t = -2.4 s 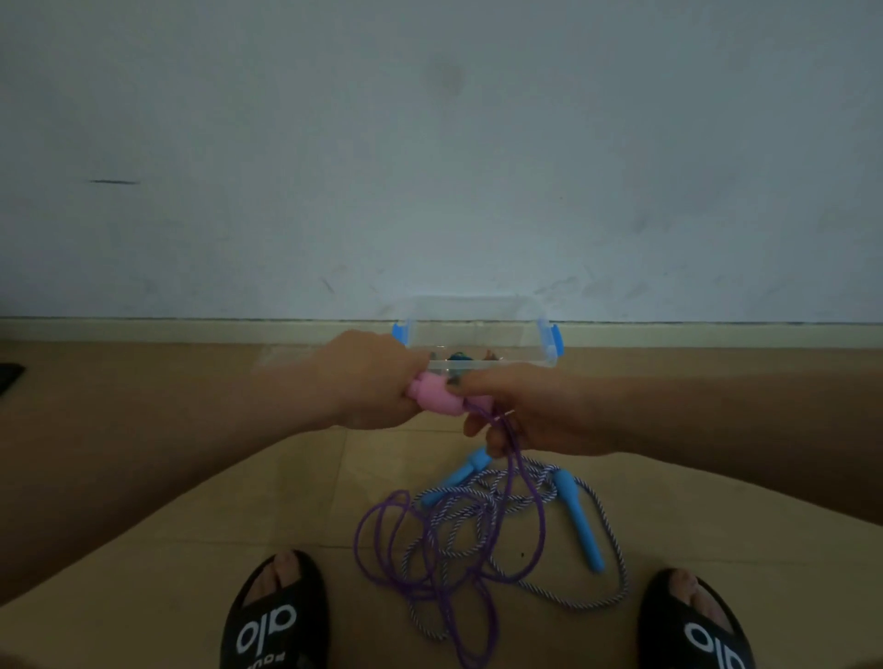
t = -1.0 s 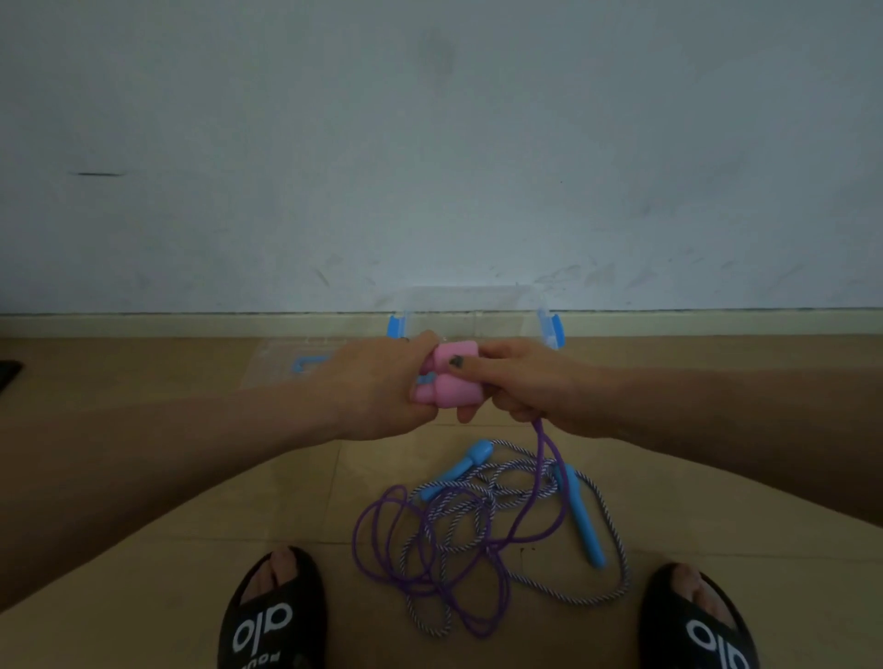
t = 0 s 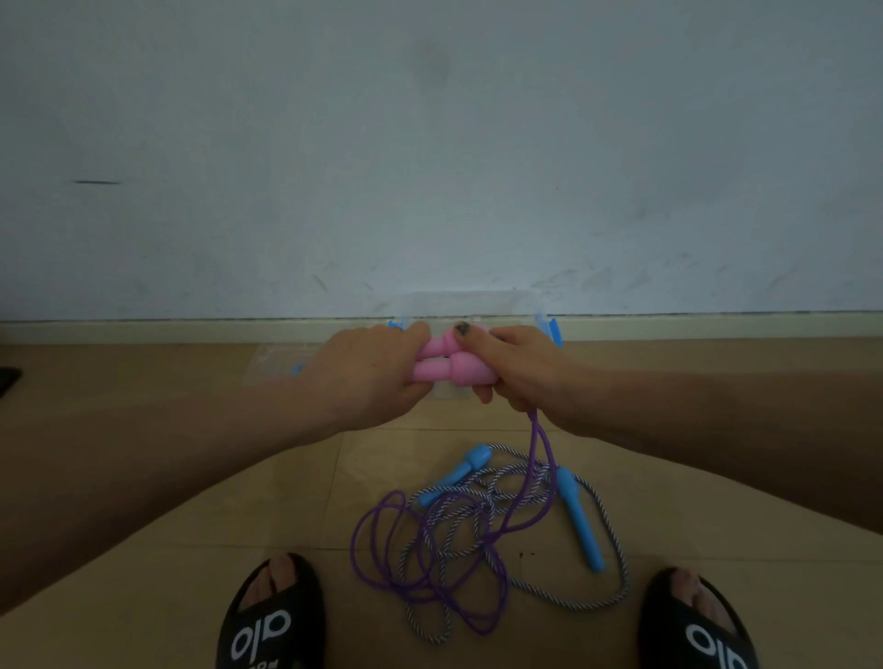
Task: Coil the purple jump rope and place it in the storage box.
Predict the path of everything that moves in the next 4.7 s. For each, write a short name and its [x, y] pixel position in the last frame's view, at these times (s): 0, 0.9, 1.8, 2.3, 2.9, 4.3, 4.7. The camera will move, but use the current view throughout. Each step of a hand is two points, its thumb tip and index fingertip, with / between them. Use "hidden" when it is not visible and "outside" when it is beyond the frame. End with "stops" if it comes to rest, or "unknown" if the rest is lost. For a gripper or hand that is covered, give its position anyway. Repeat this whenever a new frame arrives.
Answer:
purple jump rope with pink handles: [458, 364] [429, 310] [450, 397] [481, 383] [395, 334] [416, 376] [476, 403]
left hand: [436, 365]/[420, 349] [418, 335]/[408, 352] [415, 372]/[409, 373] [457, 382]/[450, 354] [370, 337]/[359, 339] [385, 389]/[385, 387] [441, 406]/[433, 404]
right hand: [459, 319]/[460, 368] [480, 318]/[480, 339] [418, 362]/[457, 381] [432, 276]/[472, 322] [426, 367]/[445, 428] [410, 396]/[460, 416] [406, 320]/[465, 327]

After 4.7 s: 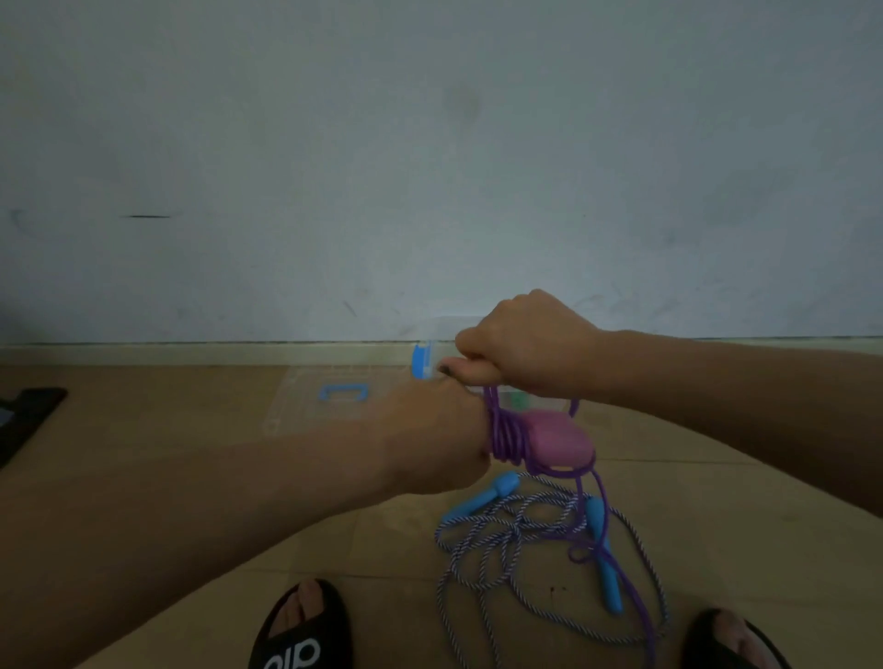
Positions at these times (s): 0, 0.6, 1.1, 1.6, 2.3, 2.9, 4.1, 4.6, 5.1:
purple jump rope with pink handles: [512, 435] [459, 355] [420, 382] [464, 430] [523, 428] [426, 392] [436, 409] [494, 440] [463, 342]
left hand: [476, 436]/[468, 435] [448, 386]/[434, 374] [399, 392]/[392, 386] [436, 431]/[437, 428] [519, 432]/[513, 408] [414, 422]/[402, 420] [426, 432]/[414, 447] [467, 449]/[463, 450] [454, 402]/[456, 398]
right hand: [444, 353]/[500, 358] [501, 403]/[498, 426] [445, 401]/[502, 426] [462, 336]/[528, 338] [482, 340]/[524, 365] [456, 403]/[510, 425] [433, 440]/[490, 455] [451, 341]/[510, 355] [496, 402]/[504, 431]

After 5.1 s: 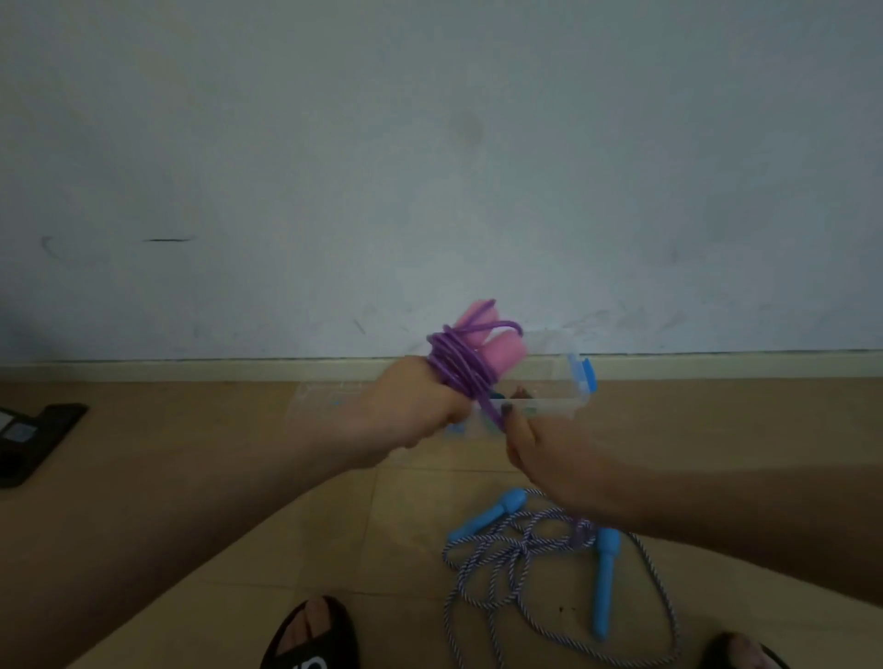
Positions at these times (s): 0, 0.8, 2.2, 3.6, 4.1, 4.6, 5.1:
purple jump rope with pink handles: [465, 360] [506, 442] [465, 403] [464, 393] [463, 396] [463, 387] [472, 387]
left hand: [457, 419]/[458, 415] [482, 457]/[474, 459] [500, 460]/[494, 419] [495, 446]/[474, 436] [493, 451]/[472, 435] [494, 441]/[476, 428] [502, 441]/[481, 429]
right hand: [498, 418]/[506, 447] [444, 364]/[501, 378] [523, 373]/[507, 393] [500, 362]/[512, 369] [513, 357]/[500, 363] [513, 347]/[508, 357] [507, 351]/[497, 358]

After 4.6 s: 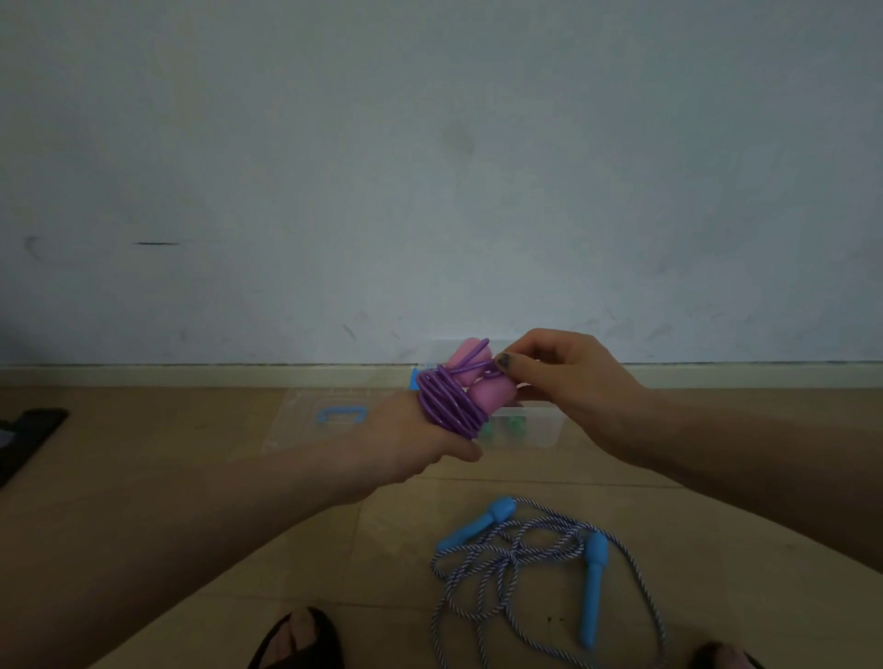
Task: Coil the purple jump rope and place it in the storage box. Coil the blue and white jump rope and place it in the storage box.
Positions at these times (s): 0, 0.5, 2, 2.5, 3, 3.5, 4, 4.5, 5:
purple jump rope with pink handles: [453, 397] [462, 397] [482, 342] [508, 332] [522, 373] [529, 383] [537, 393] stops
blue and white jump rope: [521, 574] [521, 574] [521, 574] [521, 574] [521, 574] [521, 574] [521, 574] [525, 583] [516, 551]
left hand: [484, 452]/[465, 438] [491, 451]/[470, 439] [514, 359]/[523, 362] [496, 331]/[494, 340] [524, 370]/[530, 393] [525, 377]/[524, 399] [529, 422]/[520, 421] [502, 531]/[483, 516] [503, 484]/[495, 496]
right hand: [503, 358]/[498, 368] [497, 361]/[488, 368] [481, 338]/[476, 352] [498, 330]/[509, 335] [532, 378]/[541, 363] [530, 386]/[530, 380] [558, 404]/[562, 400] [580, 549]/[601, 539] [566, 548]/[573, 528]

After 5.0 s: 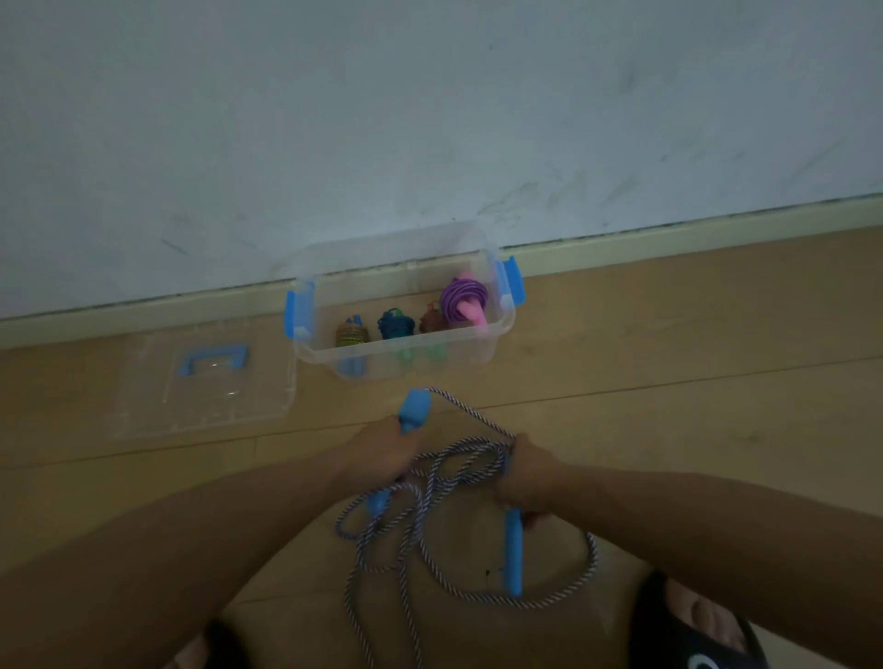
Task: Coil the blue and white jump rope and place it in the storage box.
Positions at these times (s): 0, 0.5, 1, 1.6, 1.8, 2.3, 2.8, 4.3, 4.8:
blue and white jump rope: [448, 497] [413, 475] [347, 438] [348, 445] [362, 437] [363, 446] [352, 444] [398, 532] [316, 387]
left hand: [419, 435]/[409, 455] [414, 397]/[435, 414] [261, 537]/[255, 487] [242, 517]/[225, 483] [266, 503]/[272, 464] [282, 490]/[325, 398] [304, 499]/[276, 489] [310, 577]/[316, 507] [241, 456]/[217, 441]
right hand: [503, 494]/[512, 464] [418, 419]/[398, 413] [399, 451]/[388, 345] [312, 512]/[323, 453] [333, 505]/[350, 426] [306, 573]/[299, 428] [266, 539]/[324, 444] [271, 402]/[342, 446] [331, 459]/[334, 534]

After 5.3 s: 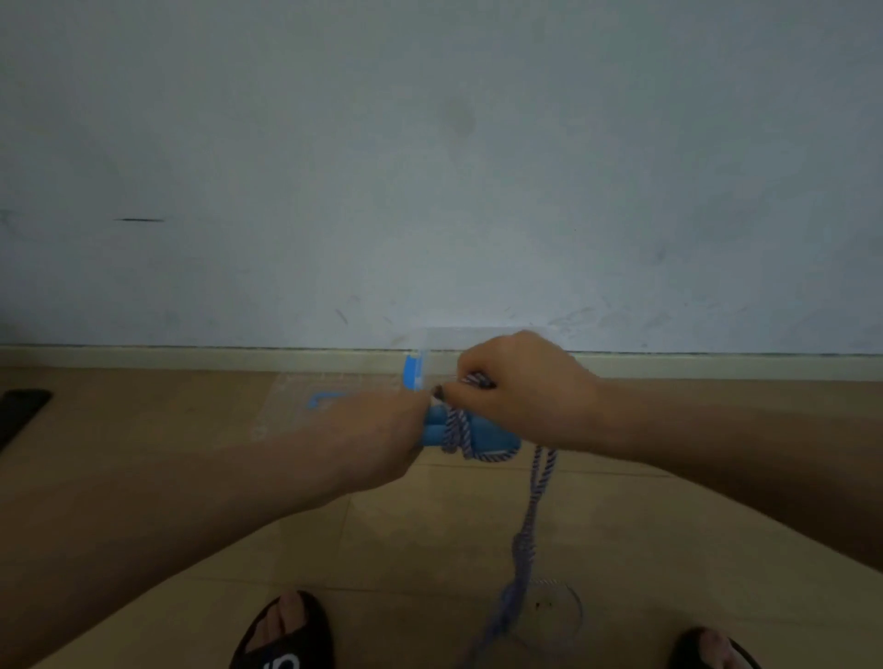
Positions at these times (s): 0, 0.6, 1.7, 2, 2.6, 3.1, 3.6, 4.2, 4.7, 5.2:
blue and white jump rope: [465, 432] [481, 381] [514, 455] [502, 456] [508, 430] [469, 369] [450, 345] [443, 445] [502, 411] [413, 372]
left hand: [424, 424]/[420, 413] [468, 385]/[458, 374] [497, 458]/[505, 421] [498, 440]/[509, 394] [508, 445]/[502, 390] [484, 396]/[470, 386] [438, 409]/[436, 391] [401, 449]/[409, 452] [473, 438]/[478, 385] [409, 421]/[416, 390]
right hand: [433, 374]/[488, 394] [494, 410]/[508, 418] [482, 392]/[495, 402] [497, 377]/[490, 370] unknown

